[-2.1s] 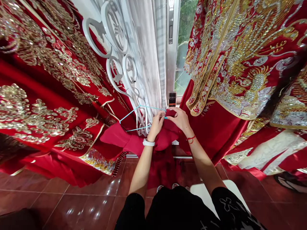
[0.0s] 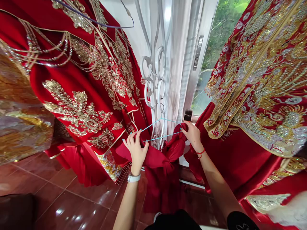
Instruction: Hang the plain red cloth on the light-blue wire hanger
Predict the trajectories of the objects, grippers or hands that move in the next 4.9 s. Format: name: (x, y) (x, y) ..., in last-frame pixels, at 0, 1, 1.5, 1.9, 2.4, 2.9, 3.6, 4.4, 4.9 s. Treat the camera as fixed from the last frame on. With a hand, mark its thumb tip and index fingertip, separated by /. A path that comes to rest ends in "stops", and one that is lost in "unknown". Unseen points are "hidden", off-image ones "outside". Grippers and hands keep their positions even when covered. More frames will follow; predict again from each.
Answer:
plain red dress: (162, 165) (164, 161) (166, 162) (167, 165) (165, 174) (166, 182) (170, 184) (173, 180) (174, 179)
left hand: (145, 141)/(140, 131) (135, 135)/(131, 132) (131, 134)/(132, 135) unknown
right hand: (183, 128)/(182, 123) (191, 125)/(186, 123) (199, 127)/(194, 124) (199, 129)/(196, 125) (191, 147)/(189, 143) (189, 152)/(186, 150) (188, 154)/(185, 150) (179, 153)/(175, 150) (181, 151)/(178, 148)

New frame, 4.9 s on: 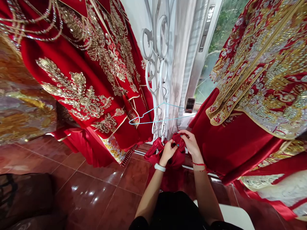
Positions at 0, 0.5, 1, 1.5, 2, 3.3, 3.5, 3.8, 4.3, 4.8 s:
plain red dress: (174, 161) (171, 160) (168, 165) (160, 162) (158, 160) (162, 156) (163, 155) (164, 155) (171, 153) (168, 154)
light-blue wire hanger: (164, 112) (164, 112) (164, 112) (164, 112) (164, 112) (165, 118) stops
left hand: (178, 144)/(176, 143) (169, 139)/(168, 142) (157, 139)/(161, 138) (141, 141)/(141, 138) (134, 137)/(135, 134) (145, 128)/(143, 129) (147, 126)/(144, 127) (146, 126)/(142, 129) stops
right hand: (181, 136)/(178, 134) (178, 138)/(177, 134) (181, 130)/(180, 134) (165, 120)/(166, 124) (169, 123)/(172, 125) (171, 127)/(174, 127) (172, 125)/(174, 126) (184, 127)/(184, 125) (200, 116)/(200, 114) (187, 115)/(188, 112)

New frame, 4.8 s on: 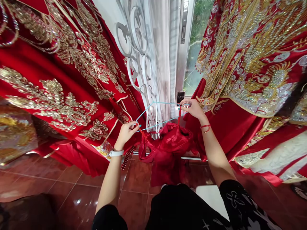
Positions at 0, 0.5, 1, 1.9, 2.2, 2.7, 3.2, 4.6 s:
plain red dress: (166, 149) (163, 151) (162, 154) (159, 154) (159, 154) (160, 155) (157, 154) (163, 149)
left hand: (139, 126)/(136, 130) (138, 150)/(139, 147) (130, 151)/(133, 150) (121, 152)/(121, 153) (121, 145)/(117, 149) (122, 146)/(125, 144) (123, 133)/(122, 129) (138, 127)/(136, 125)
right hand: (179, 109)/(180, 106) (170, 126)/(162, 121) (163, 134)/(155, 126) (163, 136)/(154, 127) (162, 135)/(155, 127) (163, 136)/(155, 128) (162, 136)/(155, 128) (182, 130)/(181, 128)

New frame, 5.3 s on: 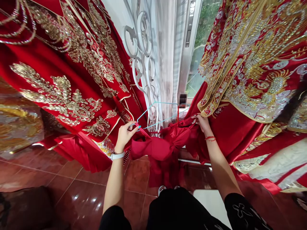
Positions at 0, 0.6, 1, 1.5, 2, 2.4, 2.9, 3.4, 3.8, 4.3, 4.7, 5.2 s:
plain red dress: (164, 149) (164, 147) (165, 148) (163, 148) (163, 148) (159, 151) (159, 151) (158, 150) (159, 150) stops
left hand: (139, 127)/(137, 124) (138, 126)/(137, 125) (138, 126)/(137, 124) (137, 126)/(136, 125) (127, 136)/(120, 130) (132, 142)/(130, 134) (120, 138)/(122, 139) (126, 124)/(129, 125) (131, 123)/(134, 123) (130, 123)/(133, 125) (123, 124)/(128, 125) (129, 122)/(133, 122)
right hand: (195, 116)/(195, 117) (192, 105)/(191, 104) (179, 108)/(179, 107) (179, 116)/(180, 110) (181, 116)/(177, 109) (153, 133)/(147, 122) (153, 133)/(146, 127) (153, 134)/(147, 128) (153, 134)/(147, 129) (141, 135)/(136, 124) (140, 130)/(134, 124) (136, 129)/(130, 128)

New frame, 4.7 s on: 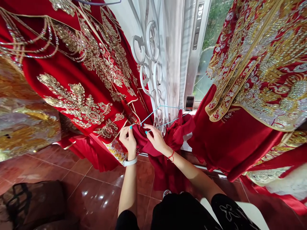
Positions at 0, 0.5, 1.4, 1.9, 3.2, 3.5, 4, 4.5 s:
plain red dress: (166, 157) (165, 157) (169, 152) (172, 152) (176, 146) (174, 145) (165, 146) (165, 146)
left hand: (130, 127)/(134, 127) (136, 125)/(139, 125) (144, 125)/(143, 121) (182, 124)/(182, 114) (181, 120)/(183, 117) (180, 122)/(184, 118) (171, 154)/(173, 146) (151, 168)/(150, 162)
right hand: (146, 133)/(140, 127) (142, 132)/(137, 130) (192, 117)/(194, 112) (198, 120)/(196, 110) (183, 119)/(182, 113) (182, 119)/(182, 115) (193, 139)/(194, 132) (191, 158)/(191, 155)

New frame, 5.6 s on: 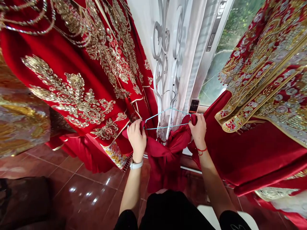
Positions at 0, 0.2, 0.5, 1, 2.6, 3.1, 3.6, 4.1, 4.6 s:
plain red dress: (166, 154) (166, 154) (169, 154) (170, 154) (178, 167) (183, 169) (184, 170) (172, 161) (170, 163)
left hand: (142, 128)/(142, 119) (144, 127)/(140, 120) (143, 125)/(142, 121) (140, 123)/(141, 122) (149, 170)/(154, 161) (159, 173)/(157, 175) (161, 168)/(157, 173) (136, 145)/(125, 135) (137, 144)/(113, 136)
right hand: (191, 121)/(193, 114) (192, 119)/(193, 114) (197, 117)/(194, 113) (200, 118)/(193, 115) (196, 134)/(190, 132) (201, 136)/(195, 133) (202, 135)/(197, 132) (207, 134)/(199, 134) (194, 133)/(194, 139)

